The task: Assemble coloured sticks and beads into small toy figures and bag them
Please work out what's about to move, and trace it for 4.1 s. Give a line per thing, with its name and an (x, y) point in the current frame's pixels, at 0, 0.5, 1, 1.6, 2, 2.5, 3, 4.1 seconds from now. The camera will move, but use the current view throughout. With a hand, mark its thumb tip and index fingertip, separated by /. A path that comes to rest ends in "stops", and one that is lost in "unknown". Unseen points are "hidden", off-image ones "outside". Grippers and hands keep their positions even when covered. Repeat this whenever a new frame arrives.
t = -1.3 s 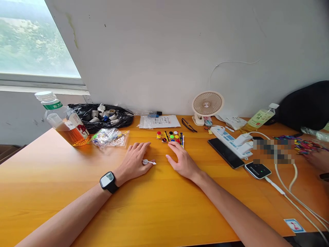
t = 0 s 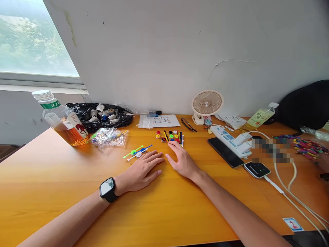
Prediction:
red bead: (158, 132) (158, 132) (158, 132) (158, 132) (158, 132) (158, 132) (153, 138) (157, 159)
red stick: hidden hidden hidden (165, 136) (162, 135) (163, 135) (159, 141) (161, 154)
left hand: (160, 172)/(167, 160) (158, 169)/(164, 156) (158, 170)/(163, 157) (158, 169)/(164, 156) (158, 169)/(164, 155) (158, 169)/(164, 155) (157, 165)/(156, 143) (154, 156)/(156, 152)
right hand: (167, 154)/(164, 144) (168, 154)/(164, 144) (169, 152)/(167, 143) (165, 154)/(164, 137) (164, 154)/(163, 136) (162, 154)/(162, 136) (166, 151)/(161, 146) (167, 152)/(168, 155)

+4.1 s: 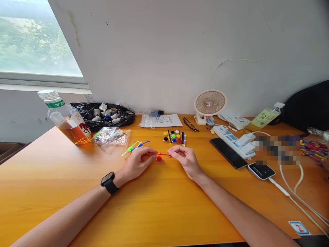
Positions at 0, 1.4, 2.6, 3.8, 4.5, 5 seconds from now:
left hand: (156, 156)/(157, 152) (155, 159)/(158, 160) (158, 164)/(167, 156) (158, 162)/(161, 146) (153, 153)/(157, 152) (153, 153)/(157, 152)
right hand: (169, 152)/(170, 155) (165, 158)/(163, 160) (167, 154)/(165, 156) (170, 148)/(170, 148) (172, 152)/(167, 148) (171, 152)/(166, 148)

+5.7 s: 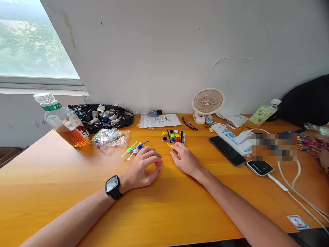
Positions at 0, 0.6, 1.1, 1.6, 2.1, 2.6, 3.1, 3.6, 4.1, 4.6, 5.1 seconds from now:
red bead: (156, 163) (150, 153) (146, 149) stops
red stick: (157, 163) (150, 145) stops
yellow stick: (171, 148) (169, 147) (177, 146) (175, 146) (170, 140) (171, 136) (170, 138) (169, 135) (167, 137) (165, 151) (167, 155)
yellow bead: (164, 133) (164, 133) (164, 133) (164, 133) (164, 133) (164, 133) (164, 133) (164, 133) (162, 136) (157, 154) (161, 160)
left hand: (160, 167)/(163, 165) (152, 155)/(155, 155) (163, 173)/(170, 166) (163, 173)/(170, 166) (163, 173)/(170, 165) (163, 173)/(170, 165) (163, 173)/(169, 165) (163, 173)/(169, 166) (163, 173)/(170, 165) (157, 165)/(159, 144) (159, 166)/(163, 149)
right hand: (172, 152)/(168, 150) (174, 151)/(173, 153) (174, 147)/(173, 147) (176, 142)/(174, 142) (179, 143)/(172, 142) (184, 140)/(178, 139) (180, 141)/(175, 137) (175, 146)/(169, 135) (177, 147)/(167, 137) (181, 149)/(172, 152) (182, 147)/(175, 152)

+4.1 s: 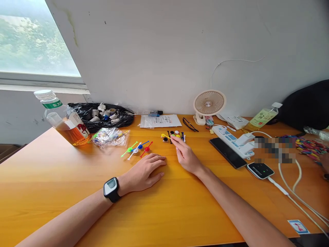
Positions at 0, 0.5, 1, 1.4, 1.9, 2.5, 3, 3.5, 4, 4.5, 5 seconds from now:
yellow stick: (168, 137) (166, 151) (167, 155) (161, 158) (161, 158) (161, 160) (161, 160) (155, 164) (160, 161) stops
yellow bead: (163, 136) (158, 154) (161, 160) stops
left hand: (163, 173)/(170, 165) (158, 166)/(160, 144) (160, 166)/(163, 149) (160, 164)/(163, 159) (160, 164)/(163, 158) (160, 165)/(164, 157) (158, 166)/(162, 154) (150, 167)/(160, 151) (152, 166)/(160, 151) (152, 161)/(158, 150) (157, 161)/(160, 153)
right hand: (177, 147)/(168, 137) (182, 149)/(173, 152) (183, 147)/(176, 153) (173, 150)/(170, 156) (173, 151)/(170, 156) (172, 154)/(168, 158) (172, 155)/(165, 147) (160, 176)/(155, 161) (164, 164)/(161, 147) (174, 145)/(171, 148) (172, 151)/(169, 148)

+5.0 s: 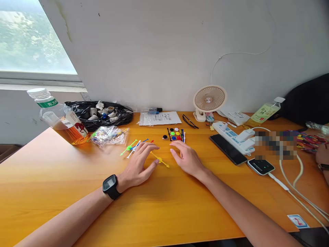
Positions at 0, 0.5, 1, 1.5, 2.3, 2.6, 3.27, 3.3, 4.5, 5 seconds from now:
yellow stick: (160, 160) (160, 160) (151, 152) (145, 146) hidden hidden (142, 149) stops
yellow bead: (159, 160) (159, 160) (151, 153) hidden hidden hidden (142, 149) stops
black stick: (169, 134) (169, 138) (170, 156) (167, 152) (171, 139) (170, 138) (170, 139) (170, 139) (161, 160) (163, 163)
black bead: (164, 137) (164, 137) (164, 137) (164, 137) (164, 137) (164, 137) (165, 137) (165, 137) (158, 164) (160, 166)
left hand: (157, 159)/(160, 151) (164, 171)/(167, 155) (151, 155)/(154, 151) (155, 156)/(153, 153) (154, 157)/(154, 152) (158, 162)/(162, 154) (162, 168)/(166, 158) (162, 168)/(166, 158) (159, 163)/(160, 160) (161, 166)/(163, 163)
right hand: (172, 149)/(169, 146) (170, 151)/(167, 146) (172, 151)/(170, 151) (174, 150)/(171, 152) (180, 146)/(174, 147) (176, 149)/(169, 145) (170, 152)/(168, 144) (170, 152)/(168, 144) (164, 160)/(165, 161) (165, 160)/(163, 161)

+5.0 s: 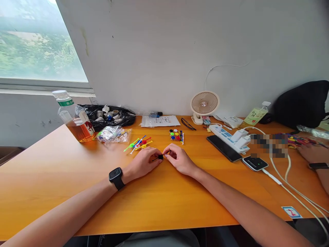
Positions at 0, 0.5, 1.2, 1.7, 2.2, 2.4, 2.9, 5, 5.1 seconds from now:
right hand: (165, 155)/(163, 156) (163, 155)/(162, 155) (164, 153)/(163, 152) (163, 156)/(162, 153) (164, 156)/(163, 152) (164, 156)/(163, 152) (163, 156)/(162, 153) (172, 141)/(172, 149) (172, 142)/(172, 149)

